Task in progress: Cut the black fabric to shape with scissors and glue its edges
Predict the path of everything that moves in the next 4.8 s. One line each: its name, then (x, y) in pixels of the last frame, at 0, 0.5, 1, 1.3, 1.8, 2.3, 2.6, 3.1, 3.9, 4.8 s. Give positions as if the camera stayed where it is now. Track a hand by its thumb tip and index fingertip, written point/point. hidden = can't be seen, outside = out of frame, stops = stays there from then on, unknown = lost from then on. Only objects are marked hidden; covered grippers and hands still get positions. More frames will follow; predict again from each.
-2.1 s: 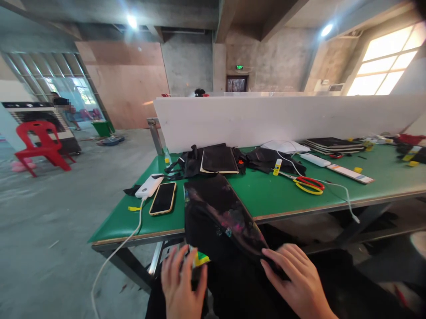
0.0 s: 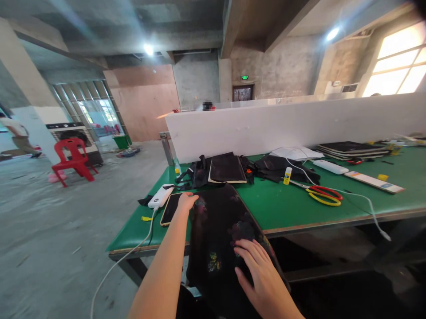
black floral fabric: (223, 241) (222, 240) (225, 243) (226, 244) (225, 242) (225, 248) (225, 250) (223, 251) (225, 248) (227, 245)
left hand: (198, 195)/(194, 194) (202, 196)/(201, 197) (198, 210)/(198, 208) (201, 220)/(200, 218) (202, 236)/(203, 235) (202, 258)/(207, 252) (199, 266)/(207, 257) (203, 265)/(203, 257) (207, 265)/(210, 269) (211, 272)/(211, 262)
right hand: (243, 269)/(234, 251) (238, 274)/(236, 246) (232, 268)/(228, 239) (225, 274)/(220, 248) (222, 274)/(217, 248) (220, 277)/(214, 253) (220, 282)/(213, 257) (216, 284)/(210, 257) (216, 291)/(208, 260) (213, 297)/(208, 261)

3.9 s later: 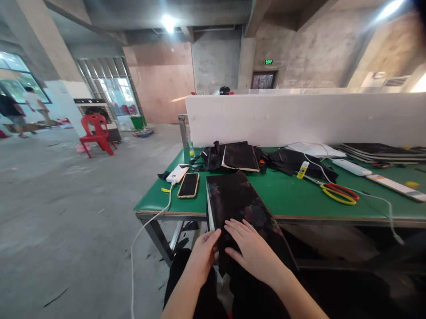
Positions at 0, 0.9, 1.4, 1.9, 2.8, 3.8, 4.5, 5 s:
black floral fabric: (238, 220) (240, 218) (241, 216) (240, 214) (239, 202) (237, 203) (238, 197) (239, 198)
yellow-green paperback book: (213, 217) (217, 215) (220, 216) (219, 216) (239, 234) stops
left hand: (222, 230)/(223, 235) (225, 236)/(223, 230) (228, 239)/(228, 239) (229, 238)/(233, 235) (219, 227)/(222, 216) (218, 215)/(225, 214) (219, 211)/(229, 211) (221, 215)/(231, 212)
right hand: (228, 250)/(222, 227) (226, 254)/(222, 227) (231, 248)/(224, 225) (232, 241)/(223, 224) (231, 221)/(223, 217) (247, 225)/(237, 208) (272, 224)/(261, 209) (265, 225)/(261, 205)

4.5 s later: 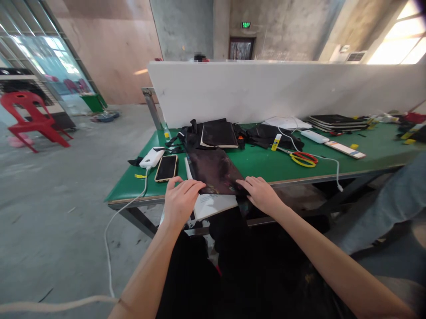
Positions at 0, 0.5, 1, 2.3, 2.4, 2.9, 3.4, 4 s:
yellow-green paperback book: (213, 203) (213, 203) (213, 203) (200, 207) (200, 206) (199, 204) (197, 205) (195, 205)
left hand: (195, 188)/(206, 186) (198, 191)/(208, 186) (192, 210)/(189, 195) (200, 191)/(195, 185) (200, 191)/(195, 185) (200, 202)/(186, 186) (192, 201)/(197, 198) (189, 195)/(192, 188)
right hand: (248, 191)/(237, 180) (242, 194)/(238, 177) (218, 198)/(208, 190) (207, 200)/(200, 192) (207, 198)/(203, 193) (205, 196)/(203, 195) (204, 194)/(201, 192) (204, 198)/(201, 196)

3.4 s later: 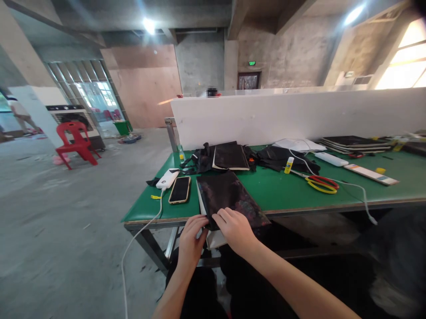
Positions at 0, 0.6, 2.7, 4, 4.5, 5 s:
black floral fabric: (227, 201) (226, 202) (259, 233) (267, 237) (271, 236) (271, 246)
yellow-green paperback book: (216, 236) (214, 237) (225, 205) (229, 207) stops
left hand: (205, 228)/(210, 224) (203, 221)/(206, 213) (171, 218)/(173, 216) (296, 237)/(302, 253) unknown
right hand: (218, 221)/(215, 218) (217, 225)/(214, 222) (296, 235)/(294, 236) (303, 228)/(303, 225) (306, 238)/(301, 235) (315, 258)/(305, 248)

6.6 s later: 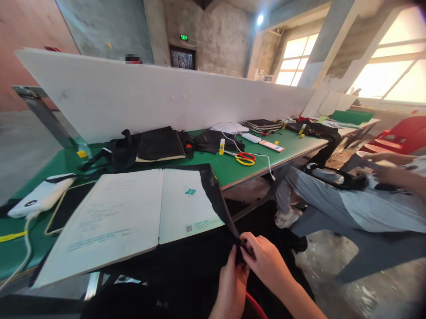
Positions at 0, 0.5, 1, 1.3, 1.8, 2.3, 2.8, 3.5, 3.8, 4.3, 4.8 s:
black floral fabric: (203, 250) (203, 245) (202, 246) (202, 247) (204, 246) (202, 242) (199, 233) (199, 232) (200, 233) (186, 247) (190, 247)
left hand: (238, 247)/(243, 246) (236, 248)/(240, 249) (239, 252)/(241, 252) (240, 257)/(238, 256) (241, 255)/(250, 268) (231, 227)/(232, 226) (229, 236)/(231, 234) (227, 217)/(230, 217) (227, 216)/(233, 217) (198, 272)/(191, 265) (190, 268)/(194, 265)
right hand: (244, 249)/(238, 243) (247, 219)/(242, 224) (223, 223)/(222, 228) (222, 224)/(223, 229) (233, 231)/(229, 212) unknown

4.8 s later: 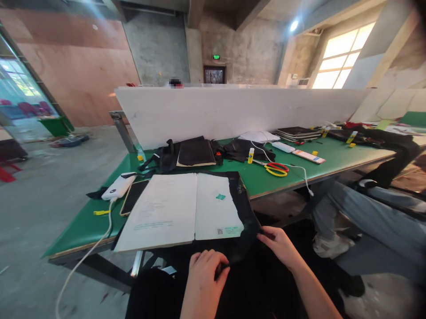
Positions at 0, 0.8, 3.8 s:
black floral fabric: (223, 247) (243, 225) (230, 253)
left hand: (223, 266)/(227, 264) (237, 242)/(249, 231) (269, 289)/(260, 265)

